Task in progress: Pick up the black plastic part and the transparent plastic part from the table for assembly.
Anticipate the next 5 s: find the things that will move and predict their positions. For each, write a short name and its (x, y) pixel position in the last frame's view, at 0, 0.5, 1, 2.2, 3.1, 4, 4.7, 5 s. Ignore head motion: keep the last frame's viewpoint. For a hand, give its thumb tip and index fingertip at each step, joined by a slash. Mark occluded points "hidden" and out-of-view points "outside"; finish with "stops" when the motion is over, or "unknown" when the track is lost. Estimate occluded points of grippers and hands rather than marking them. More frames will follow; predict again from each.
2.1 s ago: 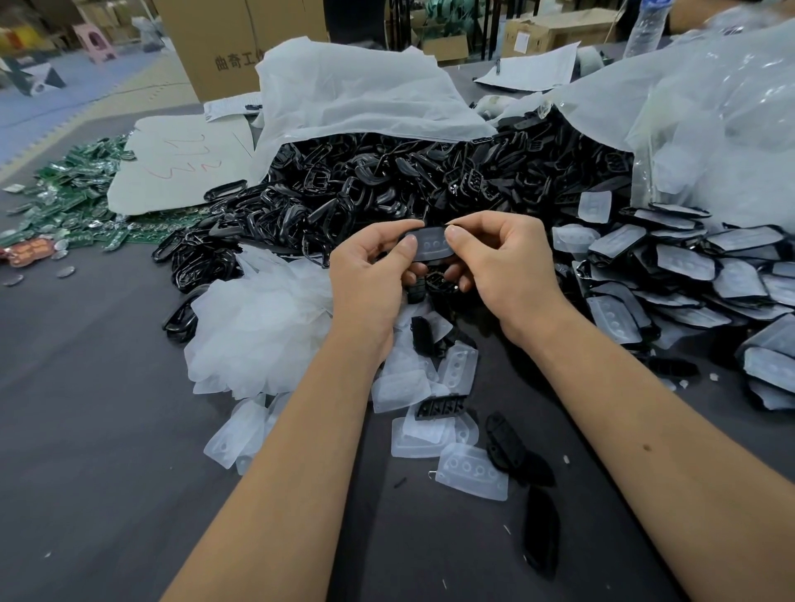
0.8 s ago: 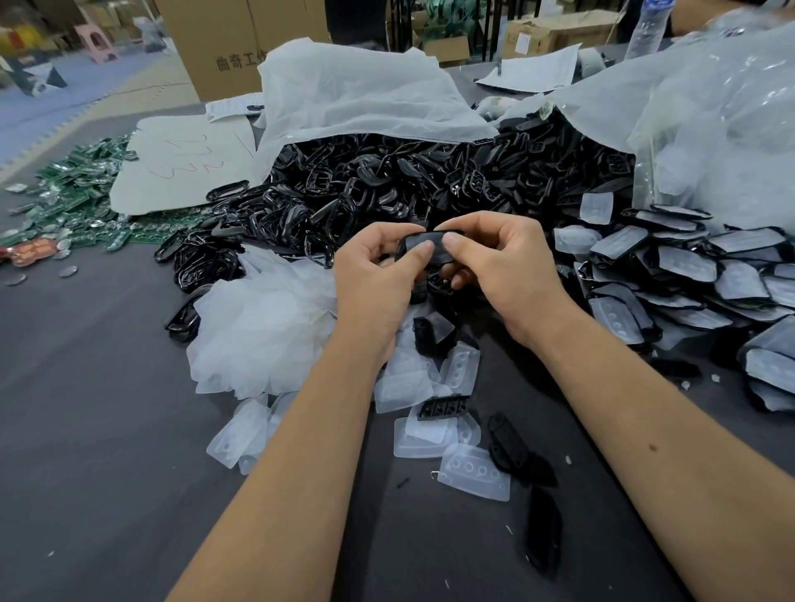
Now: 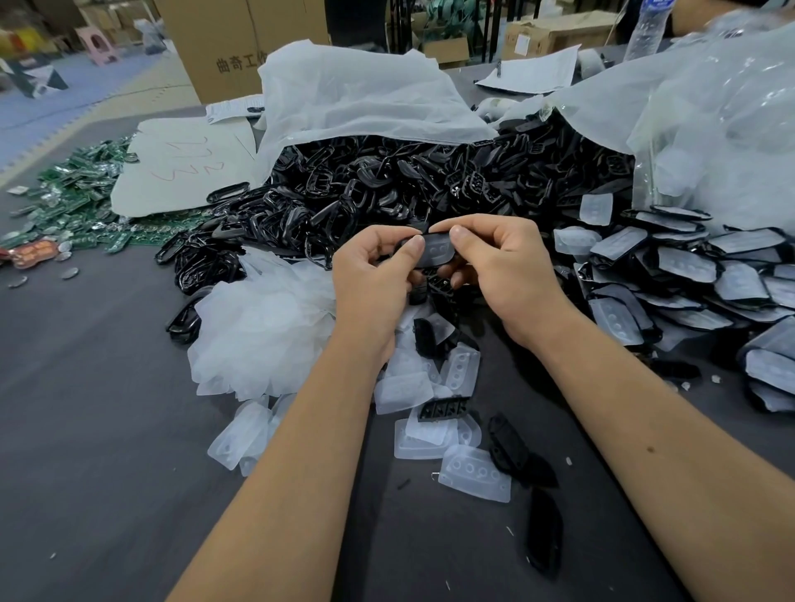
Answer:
black key fob shell with translucent pad: (432, 249) (432, 250) (424, 248) (423, 227) (434, 246) (609, 221) hidden hidden
left hand: (416, 243)/(420, 241) (415, 244)/(422, 236) (416, 249)/(417, 241) (413, 233)/(420, 222) (420, 253)/(424, 219) (573, 243)/(601, 230) (510, 276)/(537, 270) (387, 284)/(415, 270)
right hand: (457, 233)/(433, 235) (449, 236)/(444, 244) (441, 239)/(443, 219) (447, 246)/(434, 231) (452, 254)/(441, 225) (675, 219)/(617, 213) (585, 212)/(532, 218) (481, 251)/(441, 228)

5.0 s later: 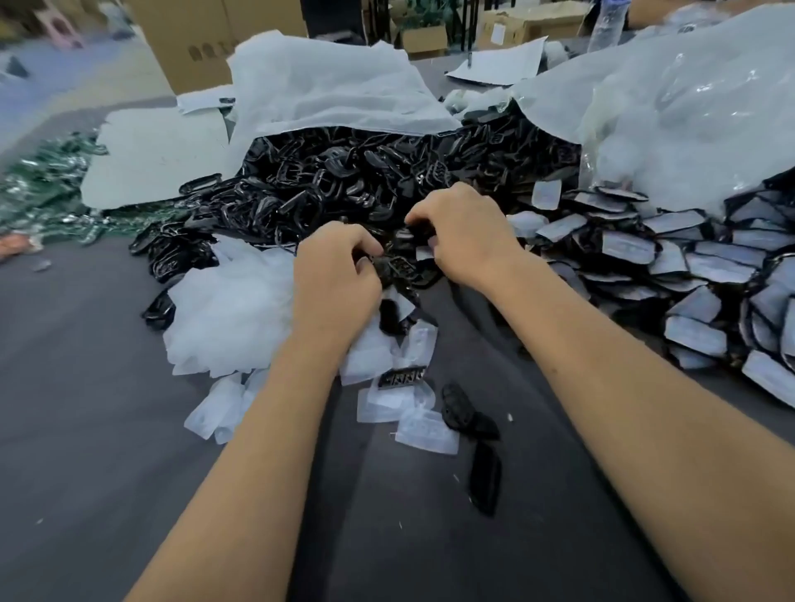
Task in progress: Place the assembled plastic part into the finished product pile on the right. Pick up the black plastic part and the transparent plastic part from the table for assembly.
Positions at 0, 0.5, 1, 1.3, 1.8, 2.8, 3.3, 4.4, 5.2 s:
black oval plastic frame: hidden hidden (341, 212) (355, 235) (359, 235) (365, 242) (367, 245) (386, 225) (362, 217)
black plastic button insert: hidden hidden hidden hidden (388, 225) (394, 223) (411, 221) (390, 225) (368, 217)
left hand: (353, 268)/(379, 254) (362, 241)/(375, 227) (336, 220)/(333, 210) (343, 226)/(349, 220) (343, 236)/(346, 233) (347, 242)/(352, 239) (348, 242)/(352, 238) (373, 229)/(361, 225) (356, 226)/(338, 222)
right hand: (442, 236)/(405, 215) (409, 226)/(402, 219) (383, 256)/(400, 255) (403, 297)/(413, 285) (385, 239)/(385, 207) (404, 221)/(420, 221) (412, 216)/(421, 220) (399, 227)/(398, 229) (422, 230)/(428, 242)

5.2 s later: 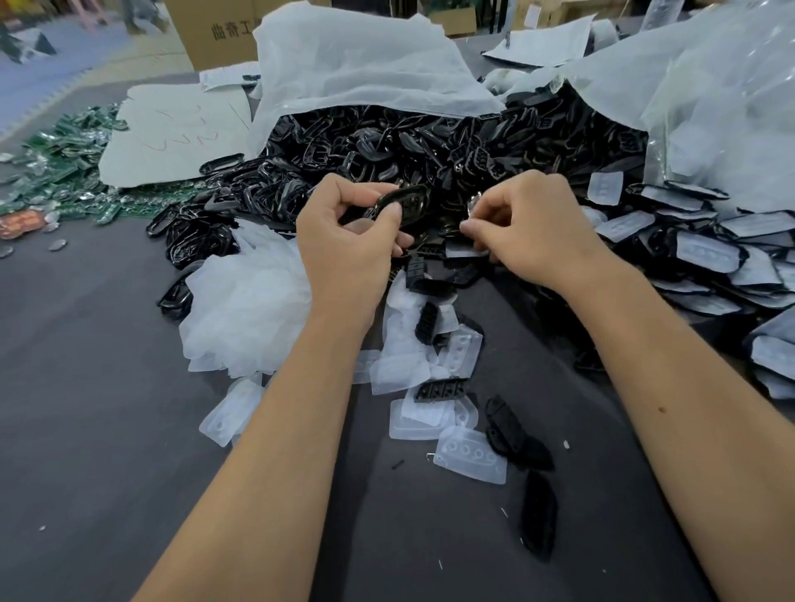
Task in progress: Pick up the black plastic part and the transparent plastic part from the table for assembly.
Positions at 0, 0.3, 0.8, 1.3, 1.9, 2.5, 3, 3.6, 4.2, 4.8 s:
black oval plastic frame: (400, 205) (385, 206) (379, 203) (390, 209) (409, 215) (409, 216) (410, 215) (373, 198) stops
black plastic button insert: (406, 205) (390, 204) (385, 202) (394, 208) (414, 215) hidden hidden (378, 196) stops
translucent button pad: hidden (401, 299) (401, 273) (421, 206) (449, 183) (436, 208) (439, 205) hidden hidden (444, 242)
translucent button pad: hidden hidden hidden hidden hidden (407, 302) (407, 302) (410, 301) (416, 265) (422, 272)
left hand: (391, 214)/(373, 209) (378, 213)/(362, 210) (372, 213)/(357, 212) (385, 216)/(381, 200) (402, 223)/(397, 207) (407, 225)/(402, 211) (394, 224)/(398, 206) (354, 208)/(354, 194) stops
right hand: (463, 222)/(470, 236) (397, 298)/(399, 281) (397, 267)/(404, 269) (428, 214)/(435, 212) (451, 193)/(461, 188) (443, 199)/(445, 200) (454, 193)/(461, 200) (395, 316)/(395, 298) (414, 253)/(423, 248) (420, 315)/(426, 300)

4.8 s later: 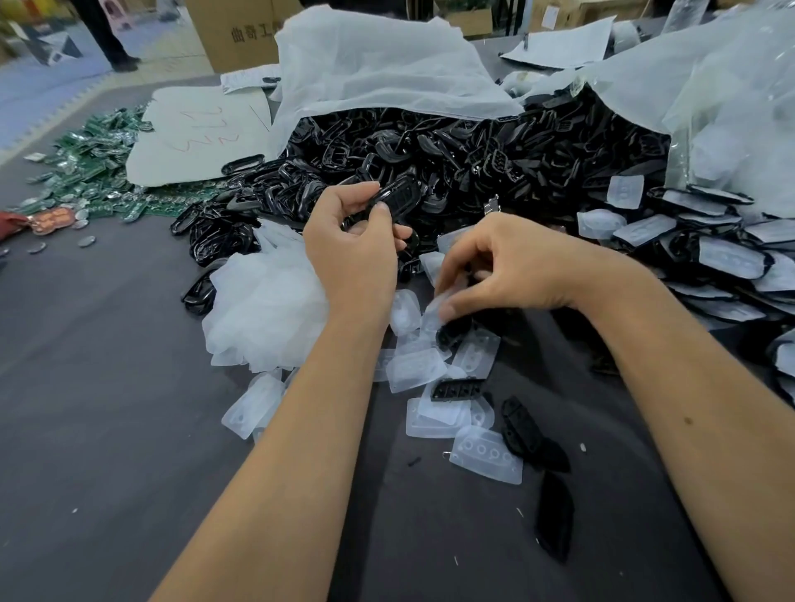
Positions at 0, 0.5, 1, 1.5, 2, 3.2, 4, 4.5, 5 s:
black oval plastic frame: (394, 201) (414, 210) (414, 208) (433, 214) (439, 219) (447, 221) stops
black plastic button insert: (399, 199) (418, 210) (418, 208) hidden hidden hidden hidden hidden hidden
translucent button pad: (440, 309) (454, 226) (443, 228) (448, 217) stops
left hand: (377, 211)/(377, 196) (397, 219)/(401, 204) (397, 220)/(399, 204) (416, 222)/(419, 206) (416, 236)/(436, 208) (433, 227)/(440, 206) (431, 225)/(438, 207) (429, 219)/(433, 210) (422, 214)/(427, 206)
right hand: (437, 315)/(443, 301) (448, 229)/(440, 208) (445, 216)/(450, 216) (455, 204)/(469, 208) (452, 200)/(465, 208) (457, 197)/(479, 203) (467, 210)/(466, 210) (458, 210)/(459, 209) (467, 204)/(460, 201)

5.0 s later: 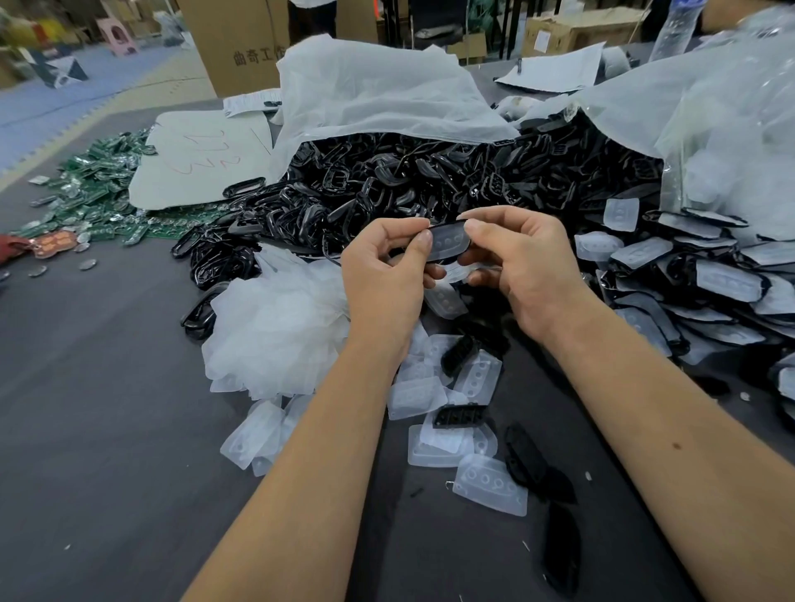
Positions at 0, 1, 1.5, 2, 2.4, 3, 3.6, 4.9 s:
black oval plastic frame: (445, 241) (446, 243) (451, 248) (449, 250) (438, 242) (434, 229) (439, 226) (448, 232)
translucent button pad: (446, 241) (448, 244) (452, 248) (451, 250) (440, 240) (416, 212) hidden hidden
left hand: (422, 238)/(426, 230) (425, 249)/(432, 231) (437, 253)/(440, 238) (439, 254)/(444, 238) (428, 251)/(432, 234) (427, 226)/(436, 229) (429, 221)/(435, 226) (433, 231)/(442, 227)
right hand: (466, 228)/(459, 224) (462, 234)/(458, 243) (470, 231)/(460, 245) (464, 234)/(452, 248) (481, 241)/(450, 221) (452, 238)/(438, 251) (465, 236)/(454, 212) (472, 243)/(457, 209)

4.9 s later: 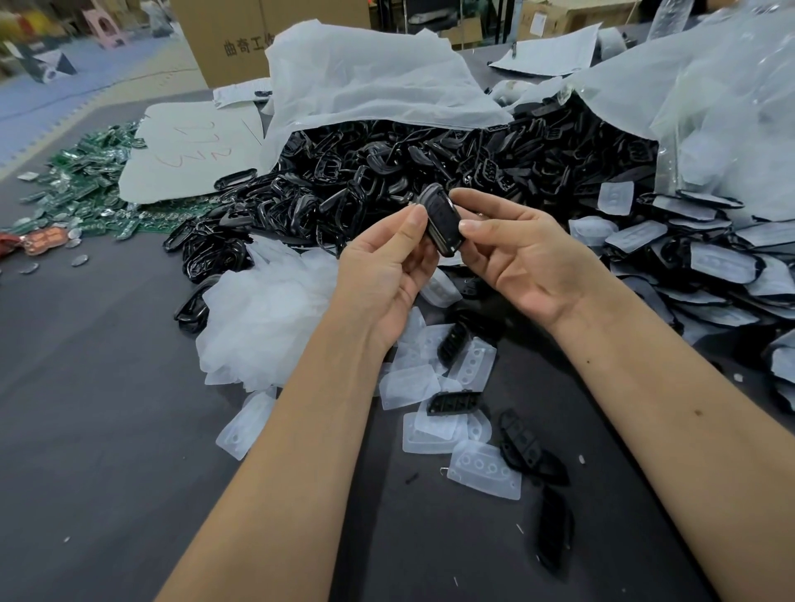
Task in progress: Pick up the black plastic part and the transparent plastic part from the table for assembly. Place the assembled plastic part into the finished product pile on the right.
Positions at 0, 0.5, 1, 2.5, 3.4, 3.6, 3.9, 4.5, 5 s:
black oval plastic frame: (440, 220) (440, 222) (465, 214) hidden hidden hidden hidden hidden hidden
black plastic button insert: (442, 220) (443, 224) (466, 215) hidden hidden hidden hidden hidden hidden
black oval plastic frame: hidden hidden hidden hidden hidden (388, 238) (384, 217) (416, 224) (430, 229)
black plastic button insert: (452, 343) (452, 343) (452, 343) (452, 343) (452, 341) (444, 310) (447, 290) (453, 251) (458, 221)
left hand: (425, 219)/(433, 215) (421, 222)/(434, 218) (447, 237)/(446, 205) (387, 267)/(384, 245) (404, 196)/(387, 254) (406, 224)/(405, 238) (401, 230)/(375, 178) (426, 237)/(409, 203) (430, 241)/(425, 222)
right hand: (464, 230)/(449, 196) (465, 229)/(450, 201) (486, 238)/(484, 194) (426, 240)/(414, 216) (446, 366)/(460, 318) (433, 328)/(439, 307) (423, 252)/(432, 280) (446, 232)/(460, 237) (456, 239)/(461, 218)

